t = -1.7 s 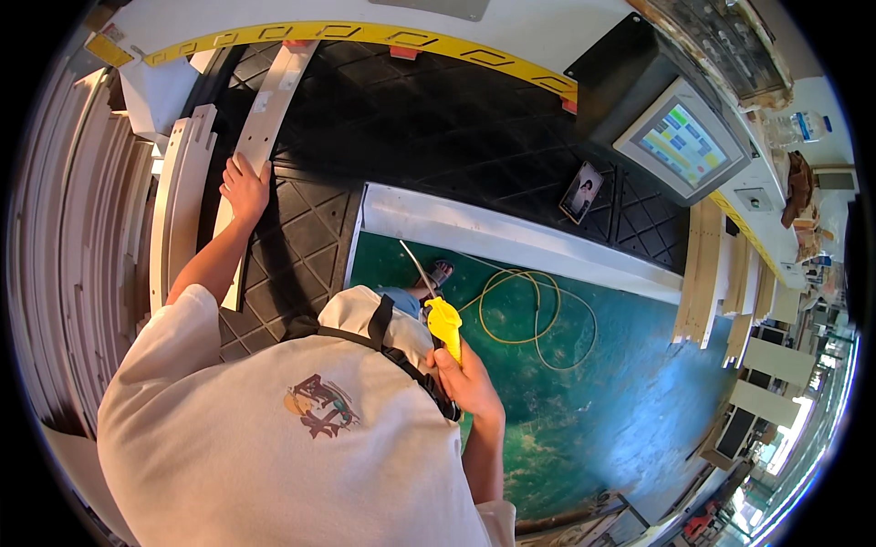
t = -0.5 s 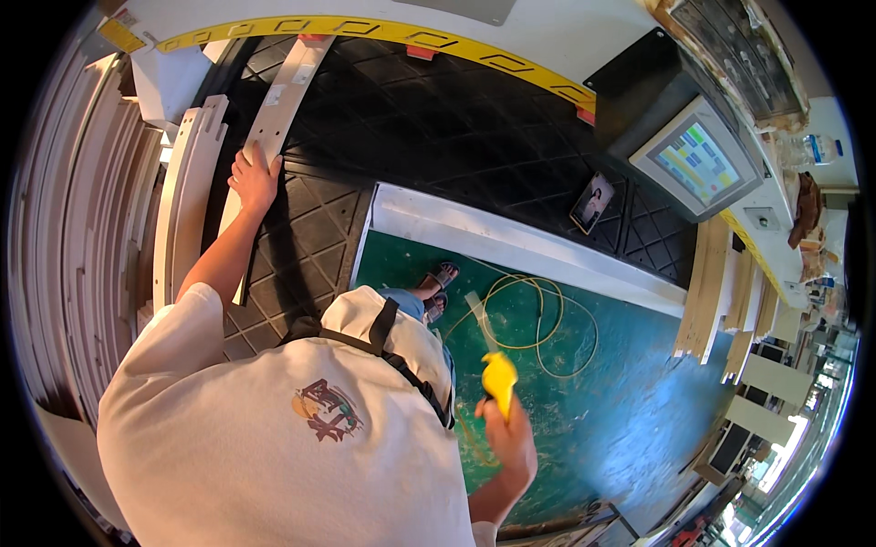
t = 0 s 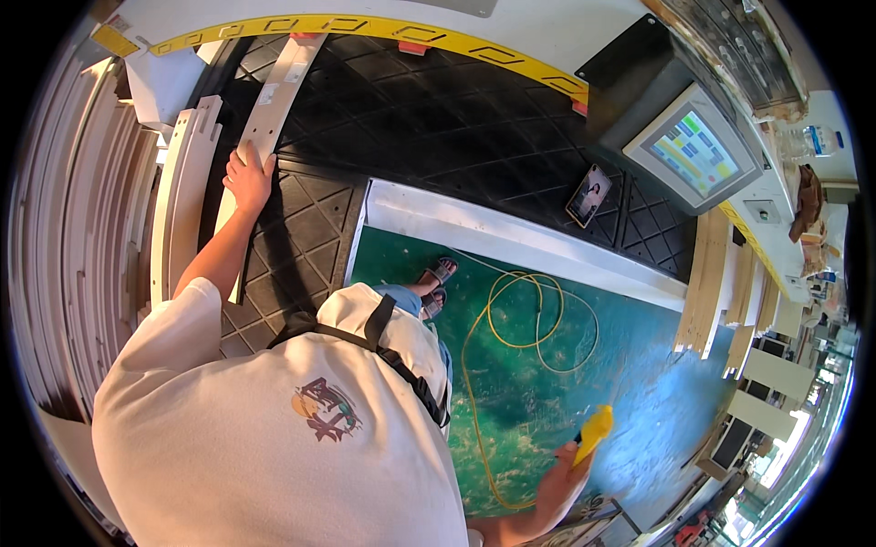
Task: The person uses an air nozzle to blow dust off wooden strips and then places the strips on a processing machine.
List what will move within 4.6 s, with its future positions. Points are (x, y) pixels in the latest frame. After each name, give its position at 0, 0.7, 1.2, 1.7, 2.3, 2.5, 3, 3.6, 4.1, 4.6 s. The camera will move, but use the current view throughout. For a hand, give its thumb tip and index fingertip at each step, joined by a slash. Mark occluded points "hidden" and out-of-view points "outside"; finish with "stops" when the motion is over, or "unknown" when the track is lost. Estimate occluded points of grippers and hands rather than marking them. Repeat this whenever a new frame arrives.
yellow air blow gun: (595, 428) (573, 405) (499, 403) (484, 354) (405, 244) (493, 167) (500, 147) (502, 248) (471, 314) (478, 314)
pale drilled wooden strip: (266, 141) (267, 141) (267, 141) (272, 132) (338, 206) (355, 219) (352, 217) (358, 209) (395, 168) (421, 95)
pale drilled wooden strip: (252, 135) (253, 137) (253, 136) (258, 127) (322, 192) (341, 204) (338, 202) (344, 195) (386, 151) (423, 76)
left hand: (273, 156)/(249, 139) (273, 157)/(250, 140) (273, 157)/(251, 140) (280, 142)/(256, 125) (340, 230)/(318, 200) (353, 248)/(334, 213) (350, 248)/(333, 213) (353, 242)/(337, 208) (394, 188)/(390, 151) (402, 106)/(417, 80)
right hand: (572, 440)/(575, 439) (547, 422)/(557, 416) (491, 426)/(492, 414) (472, 386)/(472, 375) (407, 266)/(420, 260) (484, 186)/(495, 194) (493, 167)/(500, 179) (498, 265)/(490, 263) (460, 327)/(452, 320) (459, 320)/(456, 314)

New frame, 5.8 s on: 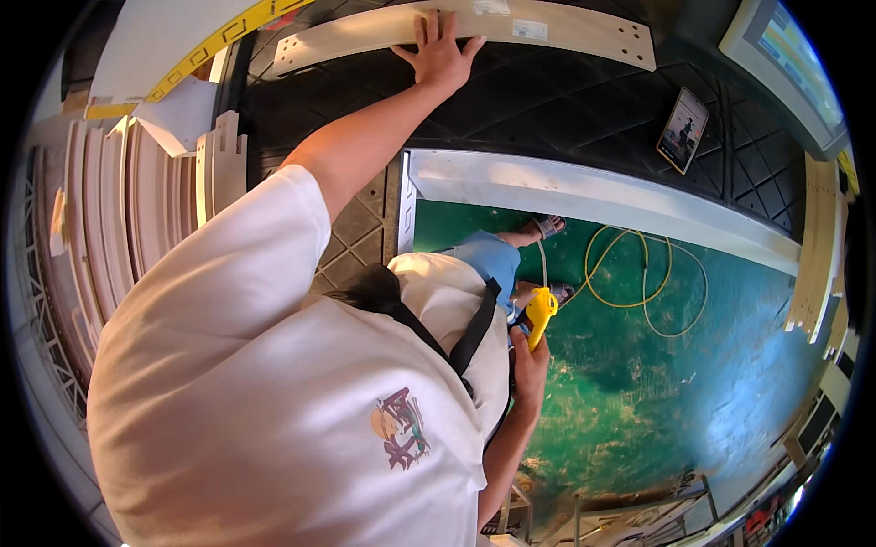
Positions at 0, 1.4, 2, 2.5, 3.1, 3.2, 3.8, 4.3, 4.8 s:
yellow air blow gun: (541, 308) (541, 314) (540, 329) (546, 322) (540, 303) (540, 307) (542, 316) (540, 321) (540, 342)
pale drilled wooden strip: (458, 29) hidden hidden hidden outside stops
left hand: (481, 39)/(452, 11) outside outside (483, 80)/(469, 39) outside outside (549, 75)/(546, 98) (514, 270)/(514, 259) (466, 209)/(463, 203)
right hand: (516, 327)/(519, 318) (517, 332)/(521, 329) (516, 345)/(524, 339) (525, 335)/(519, 321) (526, 315)/(518, 298) (525, 319)/(517, 302) (529, 334)/(523, 315) (530, 335)/(516, 319) (537, 339)/(520, 346)

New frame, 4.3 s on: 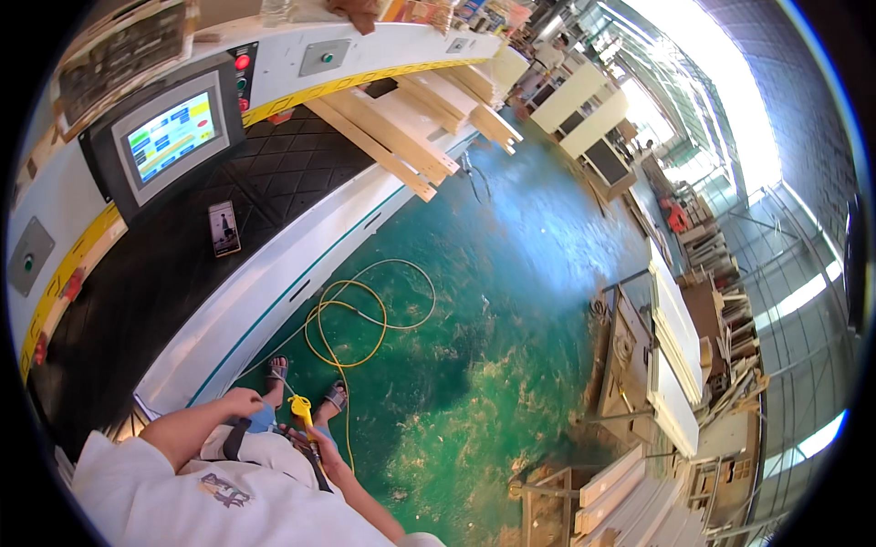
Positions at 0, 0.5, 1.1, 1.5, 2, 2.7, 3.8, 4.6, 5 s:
yellow air blow gun: (301, 408) (333, 419) (337, 424) (348, 428) (365, 437) (346, 424) (343, 426) (355, 418) (348, 424)
left hand: (263, 405)/(260, 401) (210, 408)/(207, 407) (236, 401)/(231, 406) (241, 409)/(239, 410) (235, 407)/(234, 409) (187, 312)/(192, 320) (155, 303)/(142, 293) stops
right hand: (307, 420)/(293, 425) (328, 420)/(330, 436) (342, 431)/(342, 444) (353, 434)/(356, 446) (364, 445)/(367, 456) (363, 430)/(338, 439) (354, 436)/(340, 449) (361, 427)/(344, 441) (360, 432)/(343, 447)

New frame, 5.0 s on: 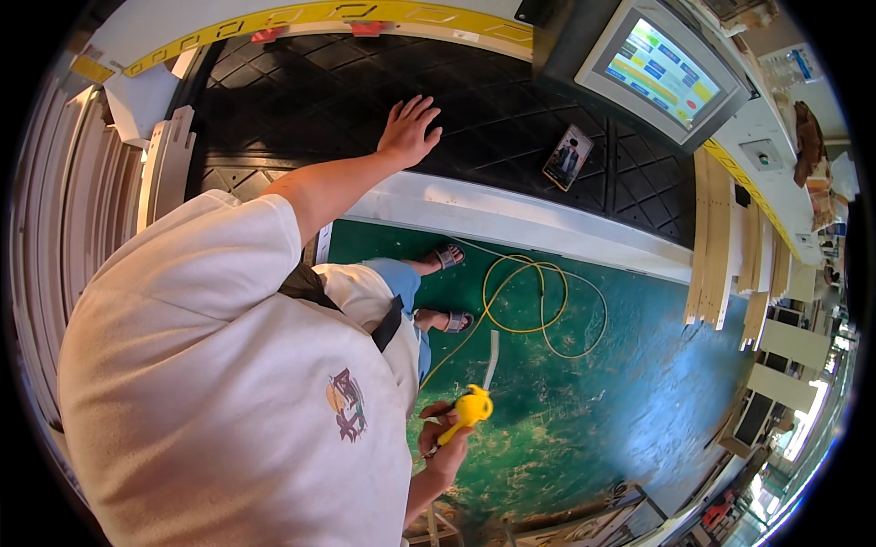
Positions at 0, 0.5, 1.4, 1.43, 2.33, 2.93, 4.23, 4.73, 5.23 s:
yellow air blow gun: (472, 408) (469, 407) (488, 413) (464, 408) (460, 404) (478, 376) (473, 368) (480, 358) (491, 306)
pale drilled wooden strip: (397, 29) (397, 29) (397, 29) (397, 29) (397, 29) (397, 29) (397, 29) (403, 51) (410, 74)
right hand: (474, 426)/(444, 410) (468, 423)/(444, 411) (483, 424)/(453, 409) (477, 424)/(447, 408) (460, 415)/(431, 404) (470, 390)/(454, 370) (456, 385)/(446, 360) (463, 376)/(446, 352) (479, 338)/(466, 305)

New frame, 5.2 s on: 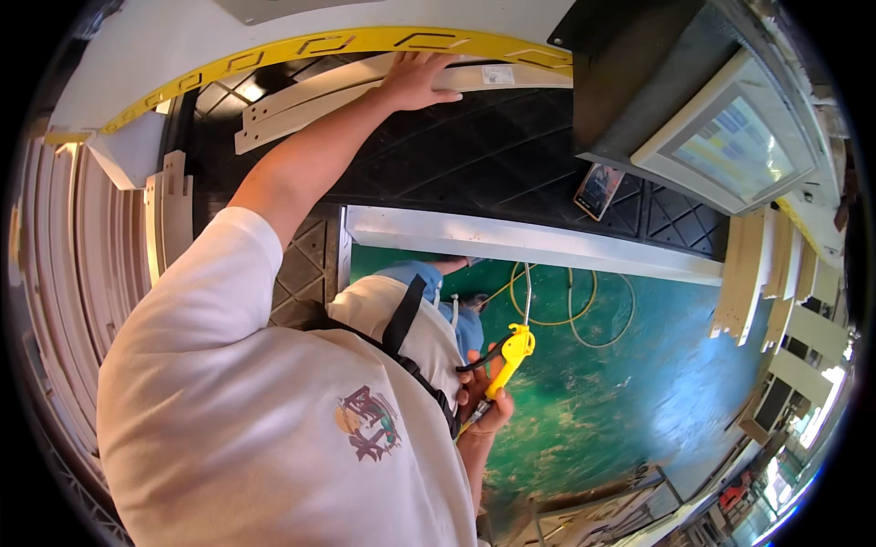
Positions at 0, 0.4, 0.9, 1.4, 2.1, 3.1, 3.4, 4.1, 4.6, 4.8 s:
yellow air blow gun: (516, 349) (509, 317) (431, 302) (492, 202) (322, 350) (463, 202) (309, 350) (441, 337) (478, 347) (474, 340)
pale drilled wooden strip: (418, 86) (391, 160) (357, 236) (359, 241) (362, 245) (357, 253) (351, 259) (362, 263) (347, 228) (355, 208)
pale drilled wooden strip: (394, 66) (375, 137) (343, 218) (342, 225) (344, 228) (336, 242) (328, 251) (337, 237) (336, 223) (312, 194)
left hand: (457, 90)/(456, 55) (430, 148)/(415, 114) (361, 256)/(331, 218) (299, 329)/(263, 301) (294, 337)/(250, 315) (294, 341)/(254, 320) (290, 345)/(246, 327) (346, 314)/(322, 289) (330, 266)/(308, 241) (309, 226)/(291, 203)
right hand: (502, 385)/(491, 344) (523, 342)/(489, 315) (450, 314)/(449, 318) (501, 221)/(516, 228) (336, 366)/(354, 351) (470, 218)/(485, 228) (326, 361)/(350, 354) (447, 369)/(440, 353) (471, 373)/(467, 356) (470, 366)/(466, 348)

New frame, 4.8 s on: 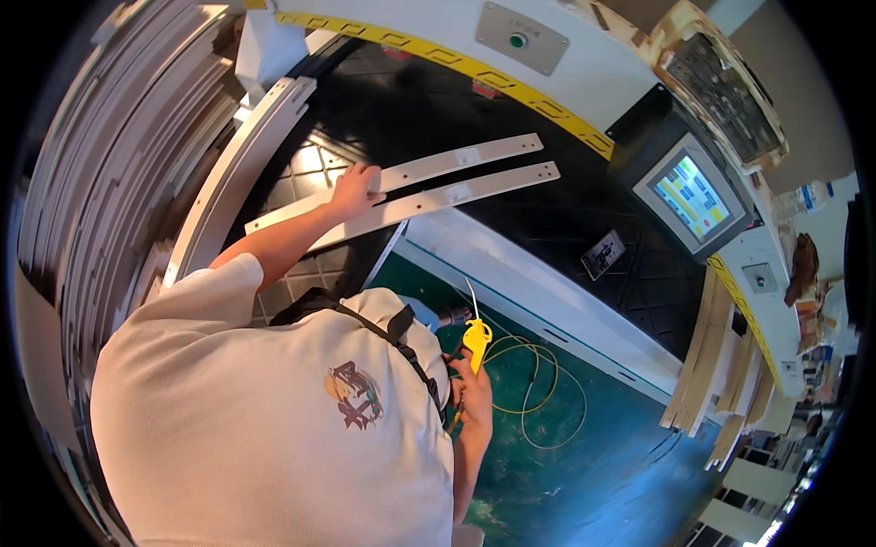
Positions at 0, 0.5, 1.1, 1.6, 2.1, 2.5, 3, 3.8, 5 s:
yellow air blow gun: (476, 338) (580, 215) (498, 228) (496, 293) (496, 320) (492, 323) (491, 321) (476, 326) (431, 367)
pale drilled wooden strip: (424, 202) (420, 208) (471, 167) (470, 155) (492, 131) (499, 126) hidden hidden hidden
pale drilled wooden strip: (400, 175) (426, 187) (479, 152) (489, 142) (507, 121) (501, 119) hidden hidden hidden
left hand: (383, 196)/(380, 172) (417, 221)/(428, 184) (471, 179)/(487, 158) (473, 164)/(493, 148) (496, 143)/(511, 130) (529, 152)/(518, 121) (529, 130)/(525, 110) (524, 127)/(513, 98) unknown
right hand: (467, 357)/(463, 347) (566, 225)/(557, 238) (488, 244)/(480, 244) (483, 306)/(475, 299) (477, 333)/(476, 324) (475, 332)/(474, 327) (474, 327)/(471, 326) (460, 334)/(457, 331) (425, 367)/(421, 358)

